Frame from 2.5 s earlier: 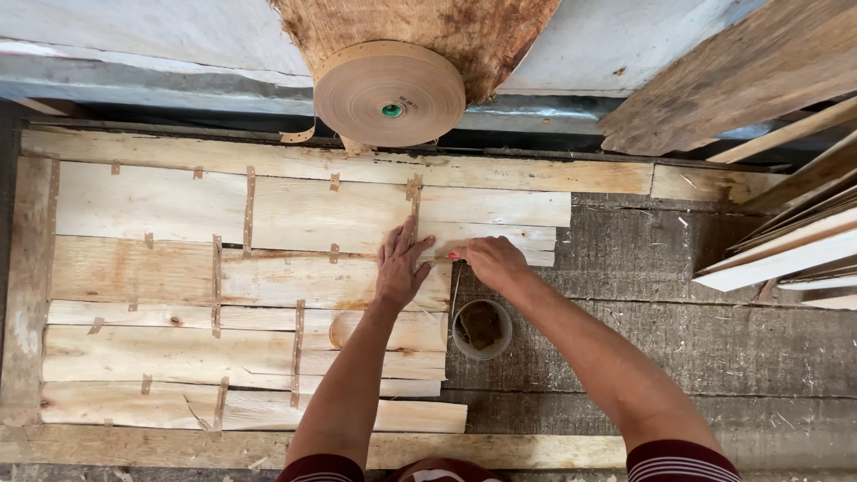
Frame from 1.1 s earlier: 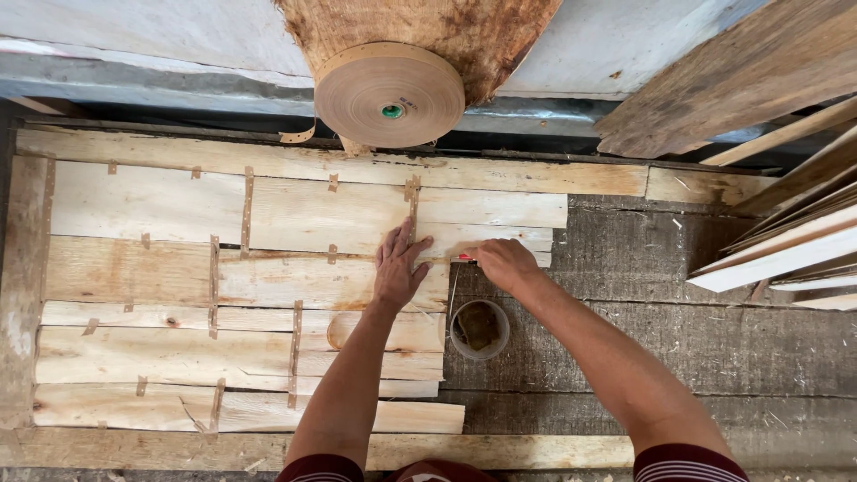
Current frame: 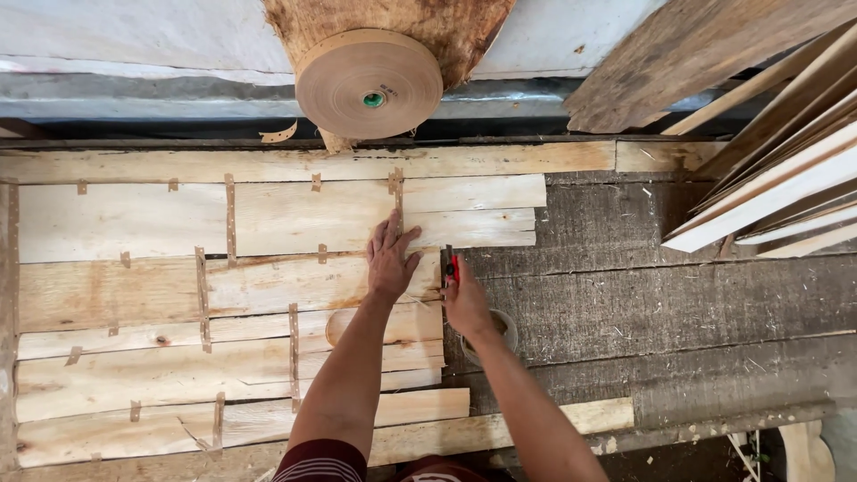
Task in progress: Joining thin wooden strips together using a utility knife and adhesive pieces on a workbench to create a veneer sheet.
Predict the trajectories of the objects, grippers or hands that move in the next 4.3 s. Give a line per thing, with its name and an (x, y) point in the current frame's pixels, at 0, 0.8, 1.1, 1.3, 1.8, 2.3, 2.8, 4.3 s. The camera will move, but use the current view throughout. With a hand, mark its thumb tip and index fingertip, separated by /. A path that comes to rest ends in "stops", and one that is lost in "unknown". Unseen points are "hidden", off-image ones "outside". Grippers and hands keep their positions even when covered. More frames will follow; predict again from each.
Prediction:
red utility knife: (453, 270) (445, 270) (445, 270) (444, 270) (442, 271) (453, 268) (455, 238) (458, 237)
right hand: (447, 286)/(460, 254) (445, 284)/(455, 258) (445, 284)/(455, 257) (443, 286)/(455, 255) (445, 288)/(453, 254) (457, 282)/(462, 254) (476, 242)/(448, 231) (470, 238)/(446, 237)

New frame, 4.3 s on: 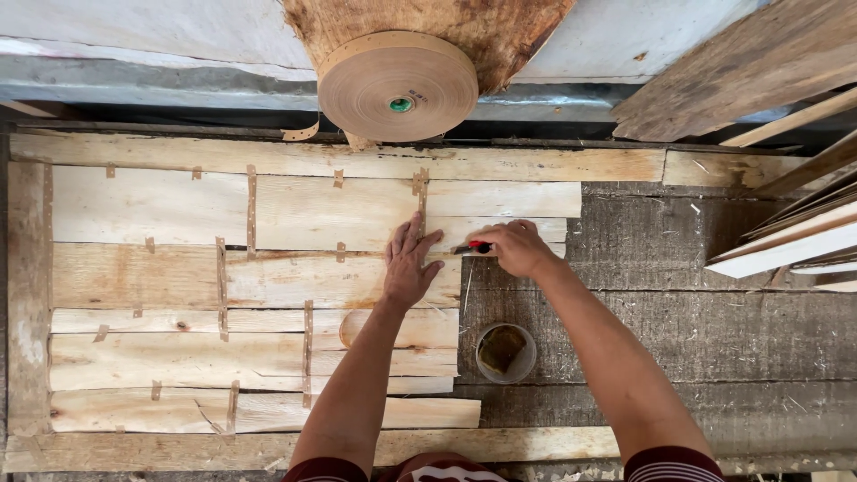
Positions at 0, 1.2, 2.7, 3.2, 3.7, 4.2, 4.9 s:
red utility knife: (481, 246) (479, 245) (489, 244) (479, 243) (480, 252) (488, 247) (496, 256)
left hand: (442, 266)/(440, 233) (449, 271)/(434, 253) (451, 274)/(433, 251) (434, 262)/(433, 252) (434, 262)/(434, 249) (456, 275)/(432, 241) (463, 278)/(434, 240)
right hand: (493, 248)/(468, 245) (501, 248)/(470, 237) (486, 252)/(461, 240) (488, 254)/(470, 234) (491, 267)/(479, 244) (492, 257)/(467, 241) (500, 273)/(496, 257)

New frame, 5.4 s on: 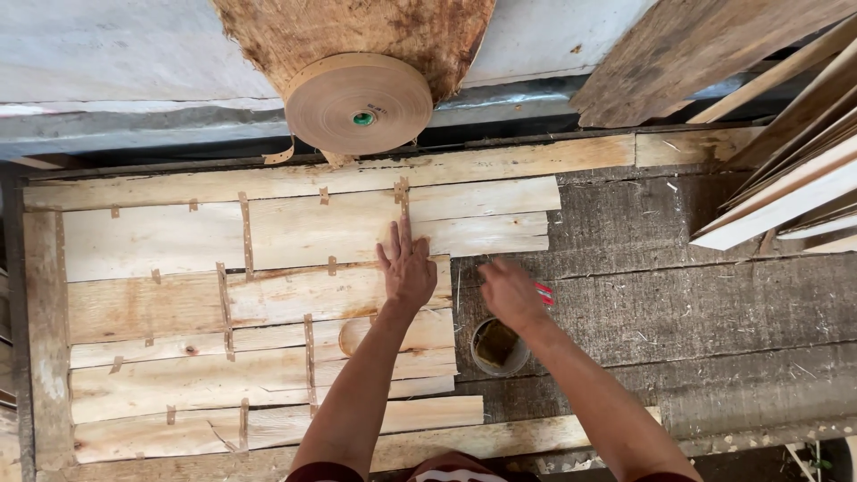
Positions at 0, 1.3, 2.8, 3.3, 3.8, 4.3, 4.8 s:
left hand: (427, 261)/(424, 246) (423, 264)/(424, 243) (421, 270)/(422, 237) (423, 270)/(418, 225) (425, 271)/(419, 223) (410, 266)/(402, 231) (407, 260)/(407, 222)
right hand: (487, 285)/(484, 272) (477, 286)/(454, 257) (457, 245)/(459, 216) (456, 249)/(461, 220) (457, 249)/(460, 220) (462, 250)/(461, 219) (463, 252)/(462, 220)

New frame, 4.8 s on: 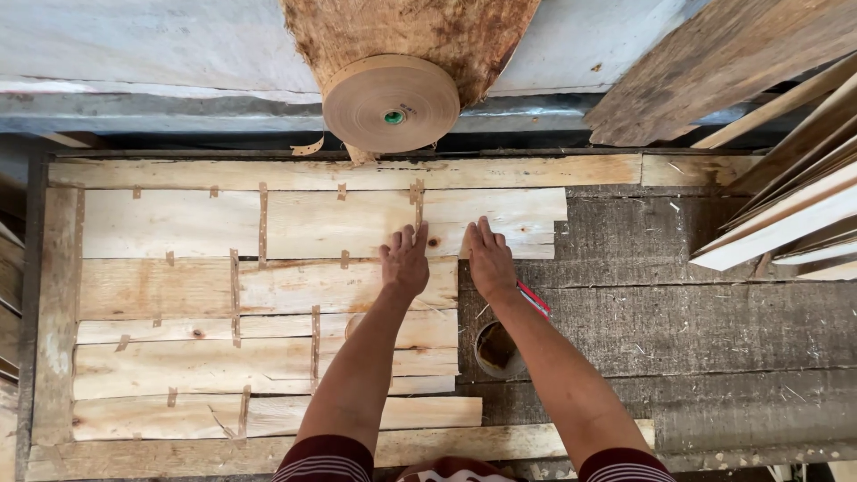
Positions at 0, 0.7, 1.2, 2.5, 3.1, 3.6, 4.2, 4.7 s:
left hand: (418, 259)/(421, 222) (421, 254)/(414, 221) (420, 237)/(417, 211) (425, 222)/(419, 192) (424, 240)/(423, 209) (437, 236)/(433, 206) (423, 242)/(431, 215) (425, 308)/(432, 297)
right hand: (473, 255)/(474, 224) (472, 252)/(473, 222) (467, 240)/(474, 217) (444, 213)/(456, 175) (444, 213)/(456, 176) (460, 215)/(463, 184) (486, 223)/(478, 196) (506, 301)/(507, 295)

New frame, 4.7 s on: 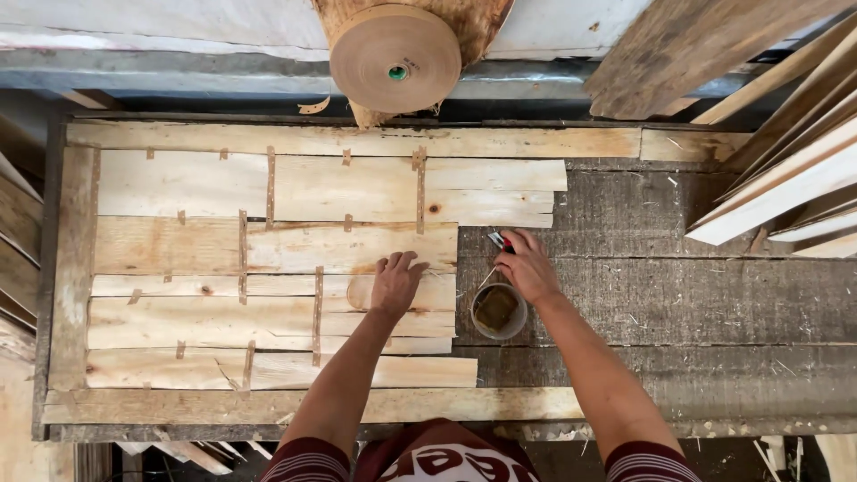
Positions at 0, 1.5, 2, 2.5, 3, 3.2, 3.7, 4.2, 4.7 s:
strip of brown paper tape: (351, 291) (351, 291) (352, 290) (466, 354) (498, 335) (503, 328) (503, 324) (508, 315) (508, 310)
left hand: (419, 275)/(426, 265) (369, 348)/(368, 338) (354, 317)/(353, 315) (471, 369)/(465, 347) (484, 345)/(477, 337) (491, 349)/(482, 337) (484, 330)/(482, 331) (509, 325)/(501, 305) (494, 317)/(483, 316)
right hand: (498, 270)/(499, 265) (438, 415)/(432, 400) (450, 411)/(448, 398) (471, 355)/(469, 351) (515, 322)/(512, 315) (519, 315)/(514, 310) (524, 312)/(524, 307) (519, 311)/(518, 305) (507, 317)/(527, 284)

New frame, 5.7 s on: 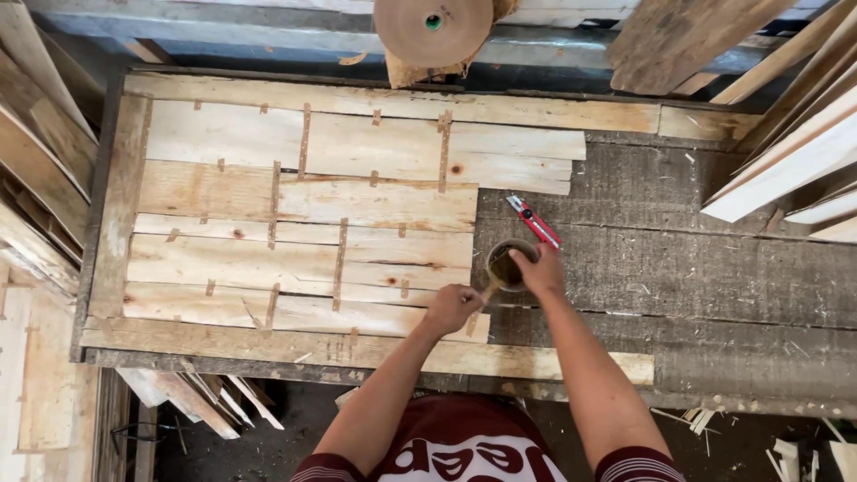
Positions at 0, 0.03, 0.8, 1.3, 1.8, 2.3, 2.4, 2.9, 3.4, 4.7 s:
strip of brown paper tape: (489, 291) (482, 292) (366, 260) (368, 265) (368, 269) (366, 270) (367, 269) (369, 268) (367, 267) (366, 263)
left hand: (486, 300)/(478, 305) (477, 300)/(470, 305) (361, 274)/(363, 282) (364, 277)/(368, 284) (368, 279)/(367, 287) (368, 280)/(366, 289) (368, 279)/(366, 287) (368, 277)/(367, 286) (368, 277)/(366, 287) (354, 289)/(353, 286)
right hand: (512, 252)/(531, 251) (515, 250)/(533, 250) (387, 260)/(389, 256) (375, 252)/(384, 250) (367, 254)/(379, 253) (362, 254)/(377, 252) (362, 254)/(377, 252) (367, 253)/(385, 248) (363, 260)/(383, 249) (360, 265)/(382, 247)

